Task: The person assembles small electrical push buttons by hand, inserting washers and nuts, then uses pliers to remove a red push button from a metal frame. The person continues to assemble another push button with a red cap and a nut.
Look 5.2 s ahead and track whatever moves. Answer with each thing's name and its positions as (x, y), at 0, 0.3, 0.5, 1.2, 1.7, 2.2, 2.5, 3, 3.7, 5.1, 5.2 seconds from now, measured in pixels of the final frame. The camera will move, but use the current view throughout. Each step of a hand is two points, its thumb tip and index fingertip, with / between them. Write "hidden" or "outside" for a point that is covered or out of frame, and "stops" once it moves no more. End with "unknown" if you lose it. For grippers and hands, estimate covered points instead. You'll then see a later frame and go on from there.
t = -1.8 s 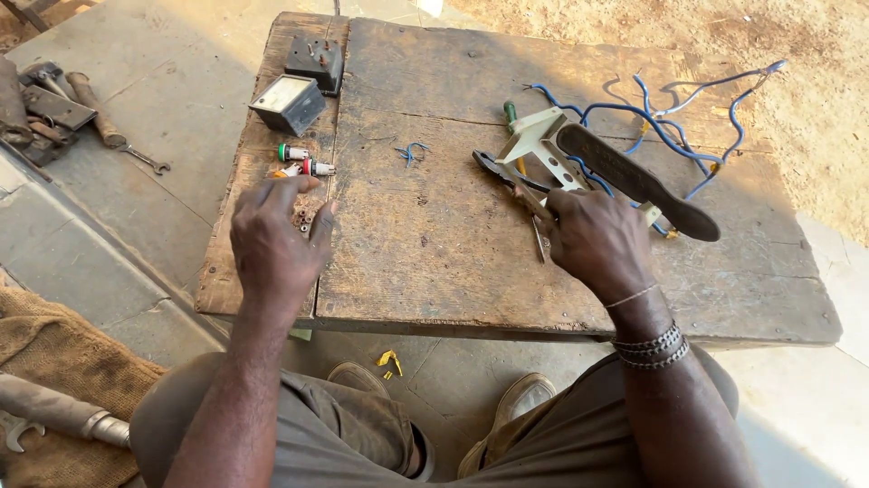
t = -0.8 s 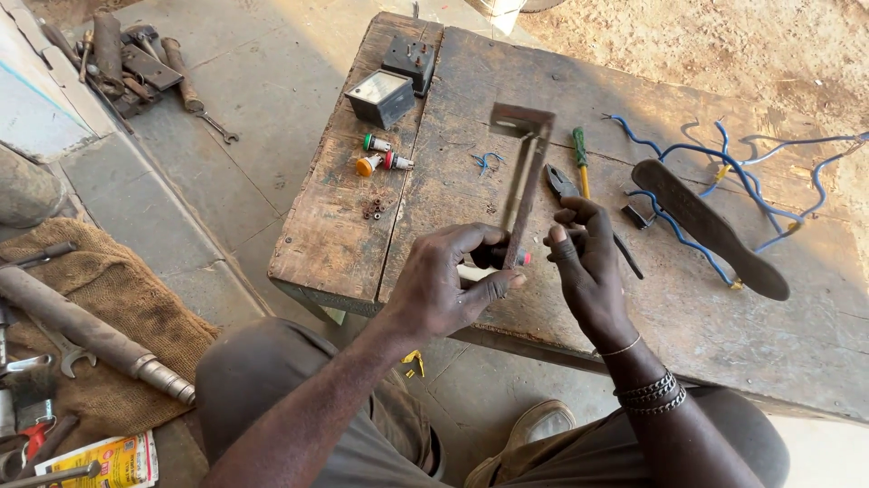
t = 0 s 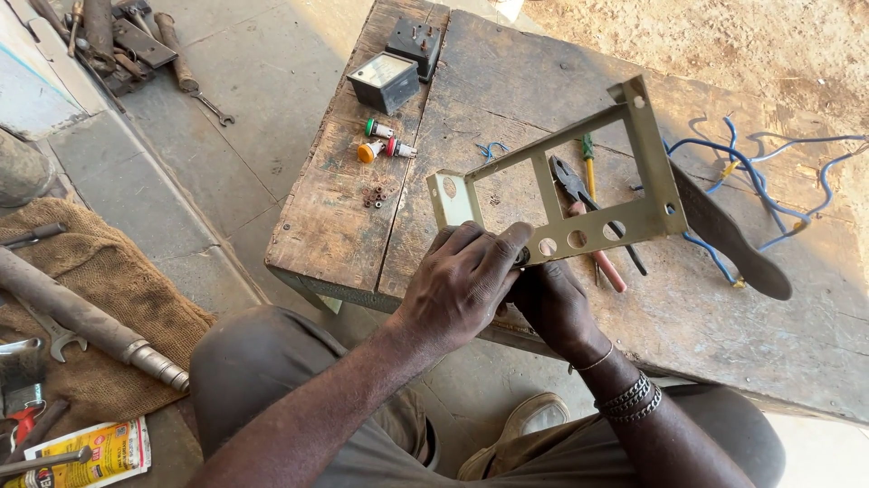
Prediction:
cream metal panel frame: (557, 183) (543, 175) (567, 176) (573, 217) (570, 204) (631, 278) (621, 309) (519, 308) (517, 306) stops
small red push button: hidden hidden hidden hidden (523, 227) (549, 224) (569, 221) (517, 253) hidden hidden (509, 255)
left hand: (516, 275)/(524, 227) (516, 260)/(529, 218) (537, 294)/(501, 211) (510, 276)/(523, 197) (535, 297)/(515, 209) (536, 326)/(553, 241) (536, 334)/(555, 224) (532, 261)/(523, 239) (519, 243)/(491, 281) (515, 252)/(503, 262) (518, 261)/(505, 259)
right hand: (540, 251)/(508, 258) (547, 251)/(523, 232) (571, 235)/(549, 224) (561, 228)/(566, 219) (549, 230)/(544, 240) (578, 234)/(564, 249) (589, 244)/(565, 263) (531, 270)/(523, 260) (529, 270)/(530, 256) stops

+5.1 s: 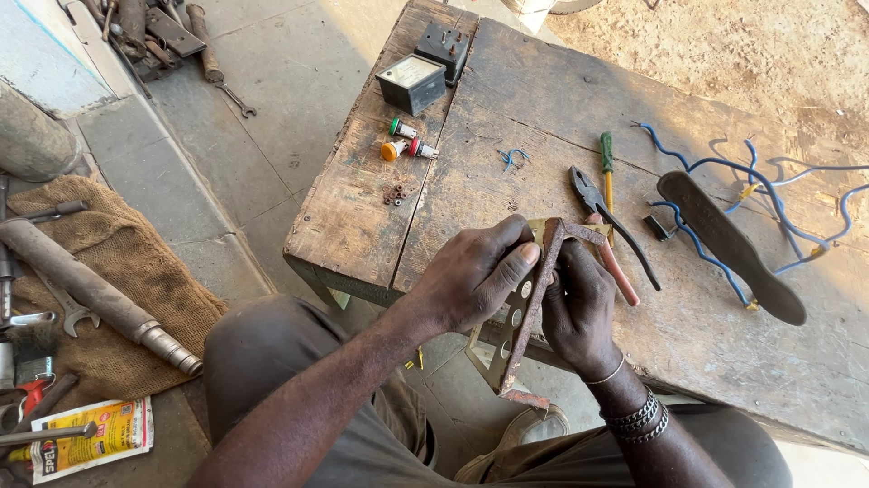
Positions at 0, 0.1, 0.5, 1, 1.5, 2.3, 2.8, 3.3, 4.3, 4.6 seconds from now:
cream metal panel frame: (525, 306) (525, 307) (519, 308) (513, 313) (515, 311) (527, 285) (545, 296) (551, 294) (542, 305) (538, 305)
left hand: (534, 250)/(520, 260) (536, 258)/(522, 257) (524, 240)/(509, 270) (528, 233)/(493, 284) (521, 233)/(496, 275) (488, 205)/(496, 227) (507, 205)/(510, 217) (533, 244)/(522, 214) (540, 279)/(524, 256) (543, 279)/(528, 255)
right hand: (540, 266)/(540, 257) (541, 265)/(543, 255) (535, 270)/(538, 261) (527, 274)/(528, 261) (535, 269)/(533, 259) (557, 250)/(545, 239) (584, 262)/(554, 256) (567, 258)/(554, 246) (550, 278)/(552, 263) (545, 276)/(551, 263)

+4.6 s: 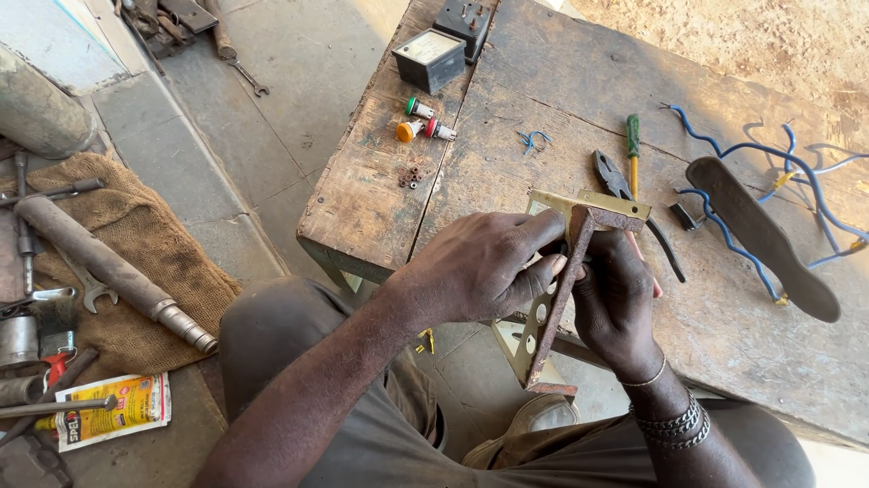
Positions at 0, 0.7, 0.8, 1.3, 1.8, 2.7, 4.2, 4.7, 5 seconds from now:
cream metal panel frame: (558, 293) (558, 287) (554, 291) (548, 304) (545, 264) (547, 258) (432, 214) (443, 214) (461, 214)
pliers with one red handle: (616, 186) (616, 186) (616, 186) (616, 186) (616, 186) (616, 186) (473, 291) (480, 271) (486, 305)
left hand: (566, 266)/(549, 241) (555, 246)/(547, 234) (564, 254)/(546, 232) (561, 238)/(549, 253) (540, 252)/(542, 233) (519, 203)/(523, 181) (436, 192)/(460, 140) (438, 186)/(470, 144) (459, 205)/(496, 160)
right hand: (566, 263)/(572, 249) (568, 255)/(567, 241) (564, 259)/(567, 243) (574, 261)/(573, 252) (559, 229)/(576, 228) (557, 212)/(572, 216) (512, 436)/(450, 305) (557, 404)/(462, 285) (552, 471)/(465, 341)

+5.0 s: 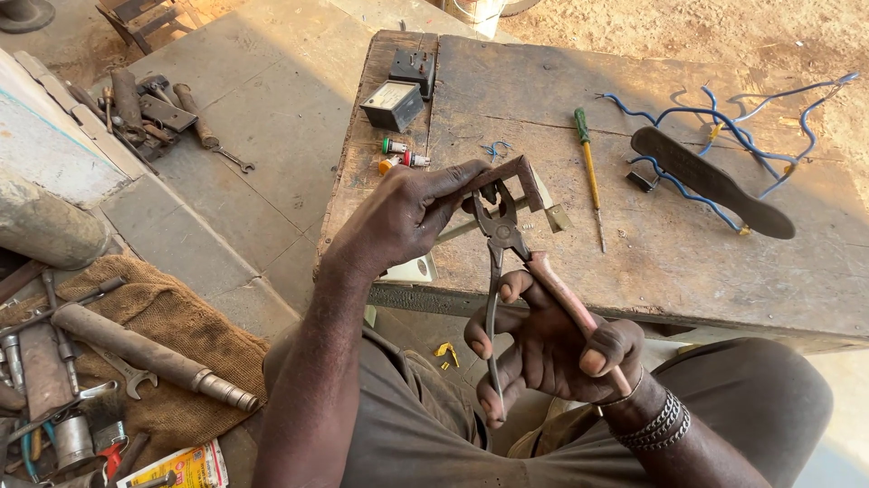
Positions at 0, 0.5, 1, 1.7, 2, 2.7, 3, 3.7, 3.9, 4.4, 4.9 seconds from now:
cream metal panel frame: (468, 210) (494, 196) (476, 210) (469, 198) (487, 145) (480, 145) (477, 155) (460, 128) (468, 137) (549, 207) (561, 221)
pliers with one red handle: (511, 260) (522, 265) (535, 247) (520, 234) (528, 196) (525, 154) (526, 154) (554, 182) (579, 178) (573, 132) (573, 132)
left hand: (465, 204)/(485, 160) (465, 213)/(488, 176) (469, 197)/(489, 158) (458, 199)/(478, 158) (451, 162)/(476, 126) (469, 113)/(477, 83) (468, 129)/(473, 97) (440, 107)/(448, 76) (444, 115)/(450, 94) (526, 185)/(534, 165) (545, 199)/(554, 187)
right hand: (595, 364)/(502, 294) (551, 363)/(496, 294) (635, 315)/(523, 269) (600, 308)/(504, 268) (551, 259)/(536, 218) (602, 200)/(515, 163) (611, 186)/(518, 163) (587, 228)/(555, 200) (597, 215)/(596, 182) (551, 178)/(562, 153) (554, 180)/(559, 156)

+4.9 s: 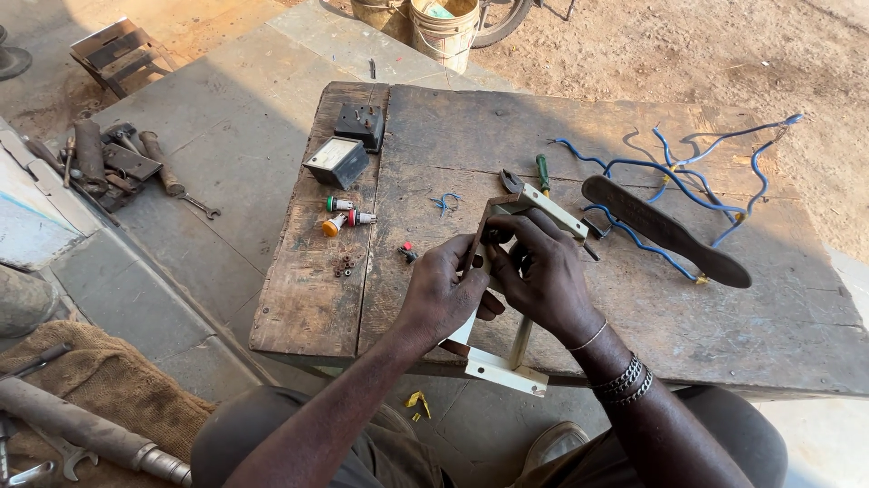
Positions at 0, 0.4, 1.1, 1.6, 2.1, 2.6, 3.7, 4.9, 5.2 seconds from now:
left hand: (482, 269)/(493, 254) (485, 258)/(494, 260) (481, 261)/(495, 257) (481, 263)/(498, 258) (482, 264)/(495, 259) (479, 271)/(494, 269) (469, 270)/(484, 271) (477, 272)/(496, 268) (481, 270)/(500, 266)
right hand: (489, 252)/(491, 226) (489, 254)/(496, 229) (497, 252)/(510, 211) (497, 242)/(505, 202) (499, 248)/(501, 225) (488, 262)/(500, 227) (480, 268)/(495, 227) (491, 259)/(490, 227) (493, 263)/(497, 218)

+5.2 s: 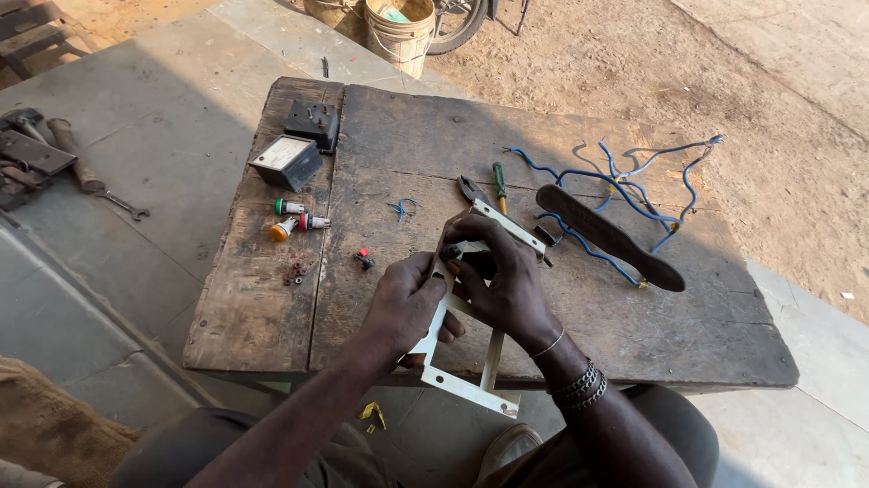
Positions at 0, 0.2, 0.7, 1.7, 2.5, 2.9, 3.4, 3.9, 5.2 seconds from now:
right hand: (451, 268)/(456, 223) (446, 269)/(468, 221) (469, 249)/(496, 193) (467, 260)/(494, 189) (464, 267)/(495, 190) (470, 276)/(494, 192) (471, 270)/(489, 195) (477, 271)/(491, 192) (477, 276)/(485, 197)

